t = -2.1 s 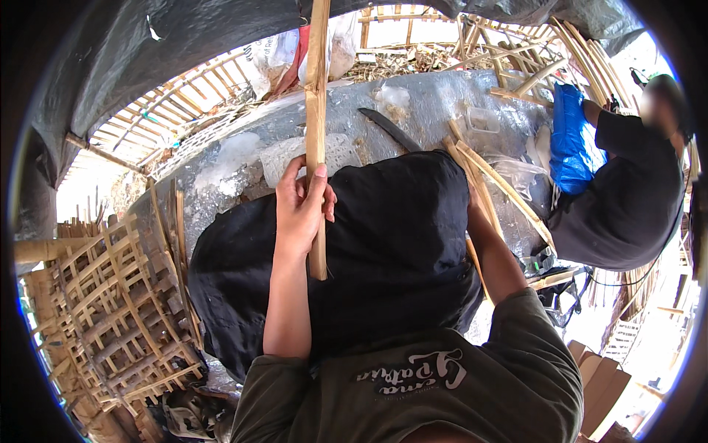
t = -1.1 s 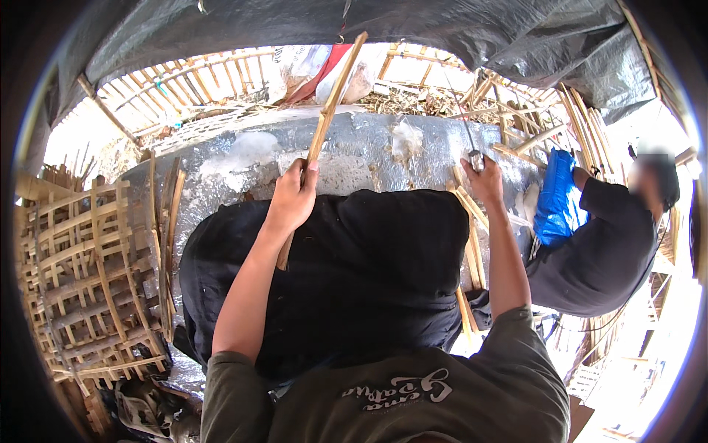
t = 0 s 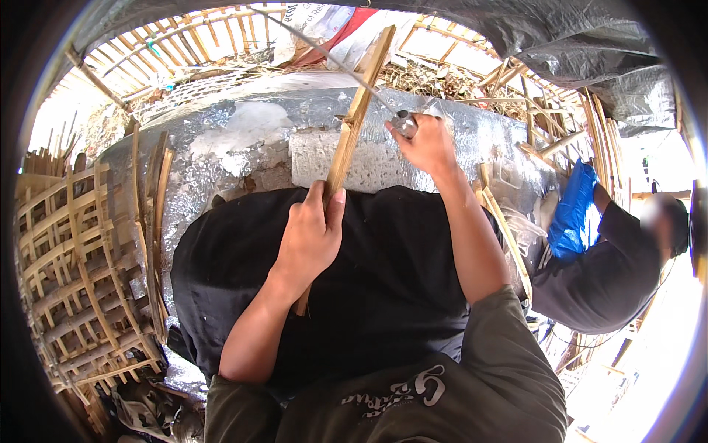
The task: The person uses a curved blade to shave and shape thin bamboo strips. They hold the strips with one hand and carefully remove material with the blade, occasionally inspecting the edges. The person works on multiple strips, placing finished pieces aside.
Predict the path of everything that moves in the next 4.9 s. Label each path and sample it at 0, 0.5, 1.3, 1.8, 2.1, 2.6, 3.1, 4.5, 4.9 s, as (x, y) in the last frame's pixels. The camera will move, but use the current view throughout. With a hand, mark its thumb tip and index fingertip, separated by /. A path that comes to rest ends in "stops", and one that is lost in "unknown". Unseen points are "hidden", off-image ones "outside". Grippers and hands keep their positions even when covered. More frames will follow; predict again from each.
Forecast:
flat bamboo strip: (342, 158) (337, 151) (377, 177) (394, 188) (393, 186) (409, 189) (381, 175) (387, 169) (384, 165)
curved machete: (348, 72) (295, 98) (407, 52) (459, 44) (452, 75) (477, 49) (431, 50) (470, 78) (468, 71)
left hand: (343, 192)/(330, 200) (335, 191)/(323, 189) (368, 224)/(357, 216) (377, 238)/(370, 226) (375, 237)/(368, 223) (383, 245)/(372, 228) (374, 229)/(359, 216) (352, 232)/(355, 209) (353, 225)/(352, 205)
right hand: (391, 130)/(403, 128) (379, 149)/(382, 141) (441, 111)/(452, 110) (481, 106)/(492, 112) (467, 131)/(478, 134) (501, 123)/(510, 127) (454, 152)/(461, 153) (461, 191)/(463, 191) (465, 175)/(466, 175)

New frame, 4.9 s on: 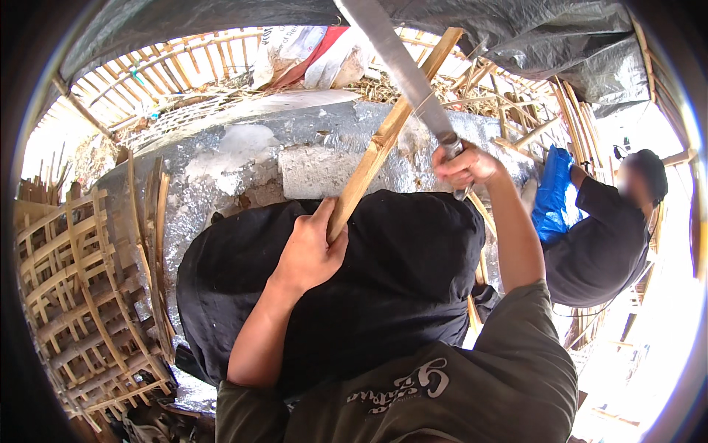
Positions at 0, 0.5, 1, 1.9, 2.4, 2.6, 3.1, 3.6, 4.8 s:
flat bamboo strip: (365, 169) (352, 170) (335, 179) (321, 144) (305, 112) (288, 122) (279, 129) (268, 137) (235, 173)
curved machete: (412, 83) (353, 120) (324, 151) (442, 88) (388, 158) (387, 167) (401, 190) (411, 183) (529, 105)
left hand: (343, 225)/(341, 208) (338, 222)/(339, 210) (340, 221)/(335, 206) (310, 183)/(330, 188) (309, 188)/(336, 172) (318, 202)/(336, 177) (327, 225)/(352, 192) (282, 227)/(339, 205) (197, 254)/(197, 268)
right hand: (439, 171)/(441, 171) (409, 202)/(416, 210) (384, 216)/(392, 222) (407, 121)/(386, 126) (368, 241)/(349, 252) (369, 263)/(353, 269) (387, 296)/(364, 283) (394, 307)/(370, 284) (498, 167)/(491, 151)

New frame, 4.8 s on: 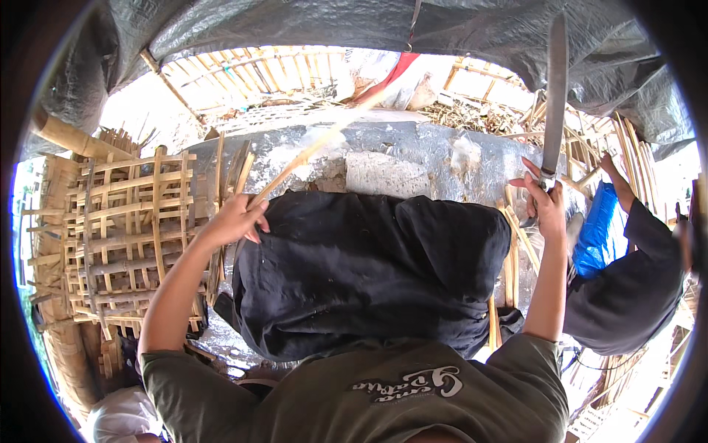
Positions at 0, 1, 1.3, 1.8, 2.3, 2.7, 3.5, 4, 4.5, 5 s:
flat bamboo strip: (310, 152) (351, 165) (367, 171) (366, 181) (351, 186) (348, 179) (322, 176) (353, 183) (361, 186) (365, 186)
curved machete: (554, 122) (329, 195) (336, 170) (369, 124) (377, 116) (345, 124) (389, 87) (322, 157) (327, 173) (373, 115)
left hand: (267, 202)/(264, 215) (346, 207)/(347, 222) (357, 217)/(351, 217) (357, 228)/(353, 224) (340, 231)/(342, 226) (336, 226)/(341, 221) (316, 219)/(326, 216) (343, 230)/(350, 234) (349, 243)/(357, 247) (348, 246)/(358, 249)
right hand: (524, 177)/(522, 164) (407, 220)/(404, 209) (410, 200)/(413, 191) (435, 164)/(438, 155) (422, 149)/(427, 143) (411, 152)/(415, 144) (416, 126)/(427, 125) (388, 183)/(392, 176) (413, 176)/(415, 170) (455, 130)/(457, 120)

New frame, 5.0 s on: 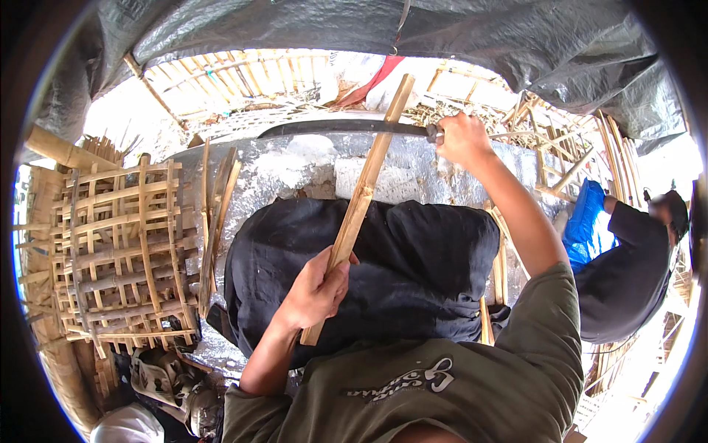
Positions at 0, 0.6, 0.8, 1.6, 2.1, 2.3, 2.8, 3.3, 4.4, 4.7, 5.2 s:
flat bamboo strip: (361, 202) (329, 193) (347, 197) (355, 219) (354, 208) (358, 208) (368, 210) (382, 211) (395, 219) (393, 216) (405, 220)
curved machete: (363, 125) (386, 107) (326, 162) (391, 127) (354, 133) (358, 140) (364, 138) (351, 172) (428, 89) (423, 89) (461, 70)
left hand: (346, 262)/(356, 264) (325, 245)/(327, 241) (339, 245)/(337, 239) (344, 283)/(343, 262) (346, 277)/(347, 257) (347, 280)/(346, 260) (350, 271)/(349, 254) (356, 279)/(355, 256) (358, 302)/(358, 274) stops
right hand: (445, 140)/(446, 130) (434, 129)/(442, 127) (402, 176)/(404, 170) (429, 165)/(431, 160) (429, 156)/(430, 149) (427, 163)/(426, 157) (441, 162)/(441, 157) (433, 199)/(433, 192) (480, 139)/(481, 136) (483, 140)/(485, 136) (499, 127)/(502, 126)

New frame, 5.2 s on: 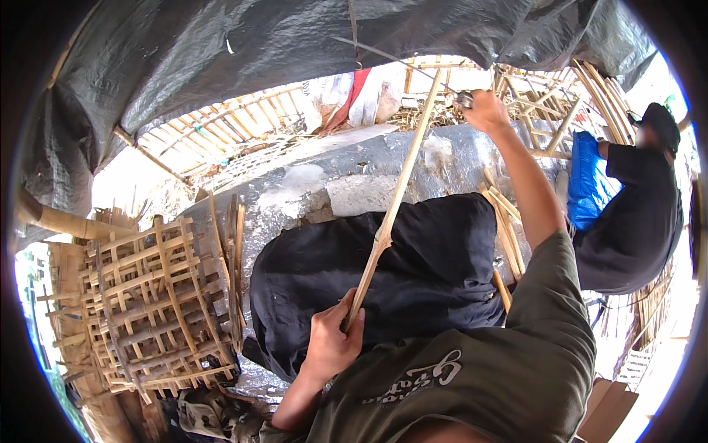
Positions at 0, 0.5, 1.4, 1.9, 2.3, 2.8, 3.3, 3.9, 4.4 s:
flat bamboo strip: (387, 225) (351, 229) (352, 235) (333, 229) (350, 227) (352, 229) (347, 221) (323, 216) (309, 219)
curved machete: (415, 69) (423, 103) (332, 202) (325, 208) (316, 215) (321, 223) (332, 179) (331, 154) (412, 60)
left hand: (360, 309)/(356, 287) (359, 288)/(365, 271) (353, 275)/(367, 265) (341, 273)/(340, 273) (347, 267)/(343, 268) (349, 267)/(346, 266) (345, 255)/(342, 255) (324, 256)/(317, 257) (312, 260)/(305, 262)
right hand: (467, 111)/(471, 109) (458, 152)/(468, 152) (406, 221)/(414, 217) (396, 226)/(400, 216) (392, 216)/(394, 208) (400, 205)/(404, 198) (408, 167)/(410, 159) (395, 134)/(394, 127) (442, 103)/(451, 109)

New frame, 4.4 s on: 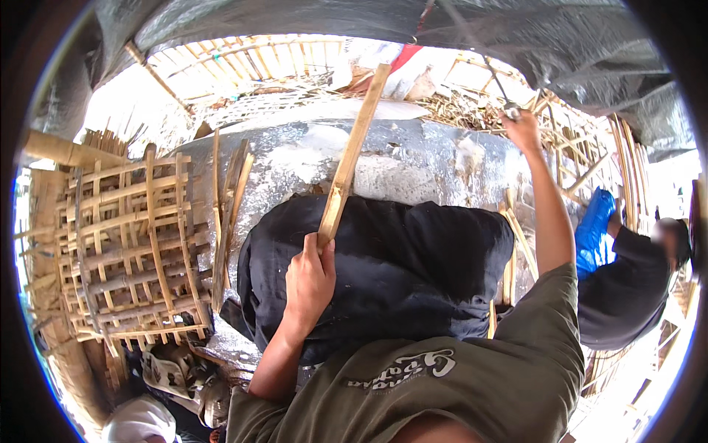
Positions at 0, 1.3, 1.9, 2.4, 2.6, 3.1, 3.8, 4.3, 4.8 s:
flat bamboo strip: (337, 196) (378, 220) (369, 200) (390, 206) (389, 226) (394, 219) (402, 222) (394, 223) (399, 226)
curved machete: (485, 61) (443, 80) (447, 107) (348, 170) (411, 118) (513, 86) (358, 184) (344, 201) (350, 197)
left hand: (330, 243)/(321, 243) (359, 267)/(349, 261) (354, 244)/(348, 244) (375, 260)/(362, 253) (372, 277)/(361, 269) (361, 288)/(354, 278) (384, 261)/(388, 274) (383, 276)/(378, 273) (387, 279)/(389, 275)
right hand: (498, 115)/(504, 124) (495, 121)/(500, 115) (480, 141)/(488, 142) (445, 184)/(449, 178) (480, 158)/(485, 149) (537, 139)/(544, 135) (439, 219)/(446, 216) (433, 216)/(437, 207) (437, 208)/(438, 198)

